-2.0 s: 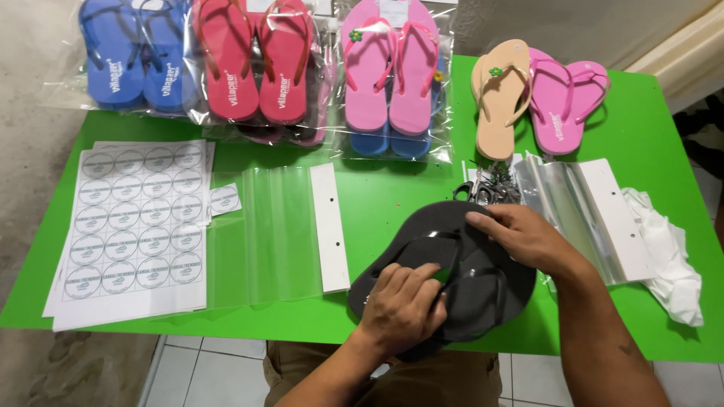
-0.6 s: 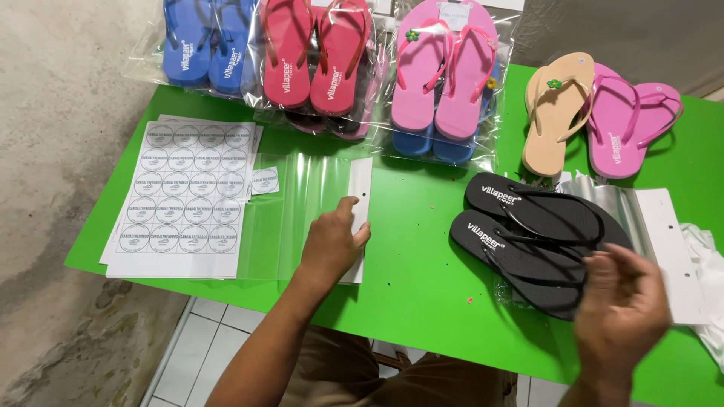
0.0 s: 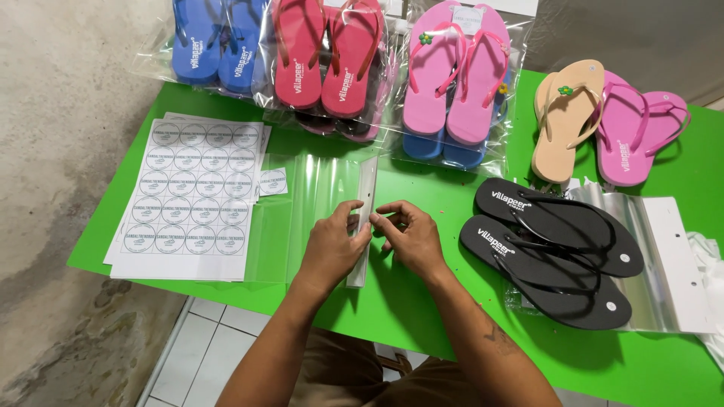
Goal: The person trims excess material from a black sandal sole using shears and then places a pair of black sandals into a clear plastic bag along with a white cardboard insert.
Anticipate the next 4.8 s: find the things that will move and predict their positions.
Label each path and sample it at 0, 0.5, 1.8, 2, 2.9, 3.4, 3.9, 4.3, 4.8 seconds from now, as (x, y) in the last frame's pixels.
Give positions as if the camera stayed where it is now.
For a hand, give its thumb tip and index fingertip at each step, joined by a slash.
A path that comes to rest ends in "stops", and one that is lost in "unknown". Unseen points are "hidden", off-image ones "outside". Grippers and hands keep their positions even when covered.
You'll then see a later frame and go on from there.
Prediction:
black flip-flop sandal: (559, 224) (559, 224) (559, 224) (553, 219) (565, 228) (559, 231) (566, 237) (567, 236) (554, 242)
black flip-flop sandal: (544, 275) (544, 275) (544, 275) (544, 275) (539, 271) (533, 268) (531, 274) (531, 272) (544, 305)
clear plastic bag with white cardboard header: (311, 220) (338, 210) (381, 228) (382, 227) (379, 229) stops
left hand: (367, 226)/(363, 205) (381, 245)/(378, 198) (423, 271)/(456, 249) (420, 271)/(472, 246) (433, 277)/(470, 246) (430, 276)/(468, 246) (432, 277)/(467, 244) (427, 273)/(466, 242) (417, 257)/(410, 224)
right hand: (374, 217)/(379, 213) (396, 230)/(398, 225) (619, 275)/(646, 275) (618, 251)/(622, 261) (629, 262)/(643, 278) (605, 274)/(631, 283) (616, 279)/(622, 297) (593, 289)/(609, 304) (612, 286)/(611, 276)

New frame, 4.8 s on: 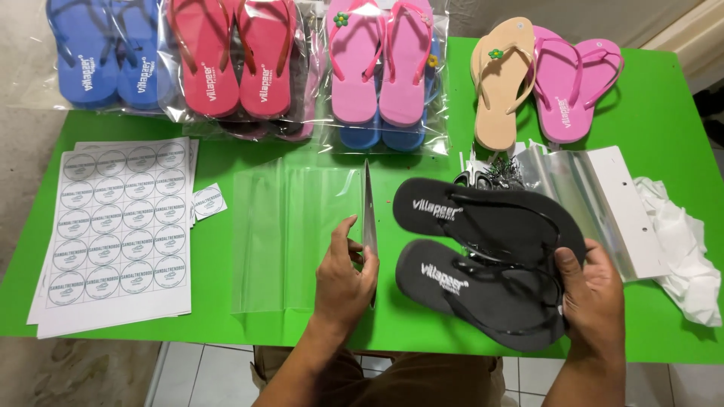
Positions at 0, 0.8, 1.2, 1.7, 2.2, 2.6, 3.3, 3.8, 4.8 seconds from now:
black flip-flop sandal: (489, 220) (466, 227) (424, 229) (371, 231) (363, 229) (358, 229) (344, 232) (370, 234) (366, 220)
black flip-flop sandal: (482, 292) (463, 286) (422, 292) (383, 294) (369, 288) (372, 287) (360, 286) (378, 286) (352, 270)
clear plastic bag with white cardboard header: (303, 237) (310, 223) (297, 243) (292, 241) (304, 239) (291, 238) (286, 243) (304, 238) (305, 225)
left hand: (369, 252)/(355, 220) (362, 259)/(354, 225) (374, 265)/(368, 233) (373, 272)/(368, 237) (393, 274)/(399, 248) (373, 287)/(365, 247) (370, 276)/(365, 237) (394, 290)/(386, 252) (411, 331)/(411, 320)
right hand: (563, 249)/(563, 237) (523, 233)/(532, 238) (477, 245)/(488, 247) (433, 251)/(433, 257) (429, 250)/(433, 230) (435, 280)/(453, 249) (396, 332)/(422, 276) (424, 340)/(441, 279) (415, 270)/(426, 261)

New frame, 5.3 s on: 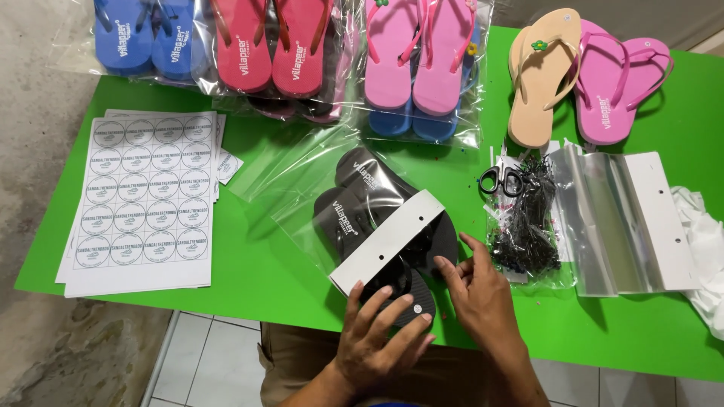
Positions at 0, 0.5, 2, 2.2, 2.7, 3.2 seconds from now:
black flip-flop sandal: (397, 210) (360, 211) (360, 211) (360, 211) (346, 213) (336, 211)
black flip-flop sandal: (373, 258) (374, 259) (376, 270) (366, 267) stops
clear plastic bag with white cardboard header: (336, 206) (333, 205) (310, 219) (304, 219) (303, 230) (302, 230)
left hand: (432, 334)/(426, 321) (275, 239)/(244, 223) (391, 258)/(380, 210) (372, 256)/(380, 214) (402, 227)/(388, 175) (392, 189)/(397, 196)
right hand: (440, 261)/(460, 235) (446, 291)/(457, 281) (443, 321)/(446, 278) (437, 314)/(439, 273) (415, 261)/(420, 212) (410, 253)/(413, 222)

